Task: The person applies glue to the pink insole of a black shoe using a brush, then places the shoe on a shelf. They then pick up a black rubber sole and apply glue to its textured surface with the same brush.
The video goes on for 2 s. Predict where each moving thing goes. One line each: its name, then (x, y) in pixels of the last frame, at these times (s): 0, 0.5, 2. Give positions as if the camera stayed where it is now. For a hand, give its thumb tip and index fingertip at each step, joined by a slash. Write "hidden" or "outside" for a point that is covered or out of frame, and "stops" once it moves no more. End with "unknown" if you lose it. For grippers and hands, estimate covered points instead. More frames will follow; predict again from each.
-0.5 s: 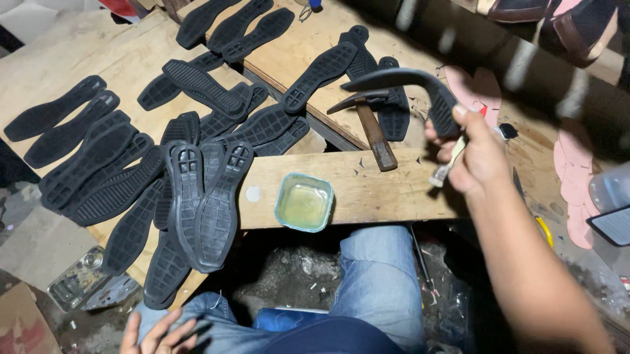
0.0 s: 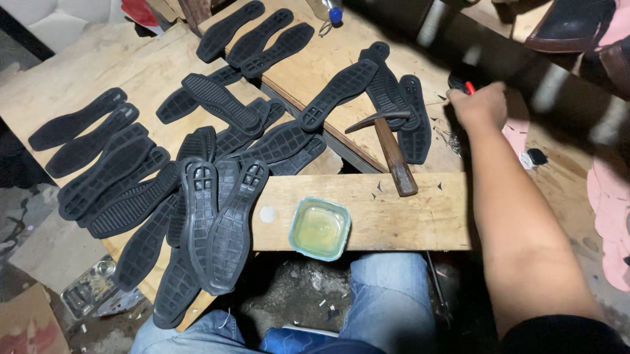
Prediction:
black rubber sole: (458, 84) (447, 93) (428, 116)
glue brush with red handle: (471, 89) (460, 94) (327, 215)
black rubber sole: (234, 226) (234, 226) outside
right hand: (448, 85)/(493, 85) (440, 93)/(466, 95) (319, 227)/(322, 215)

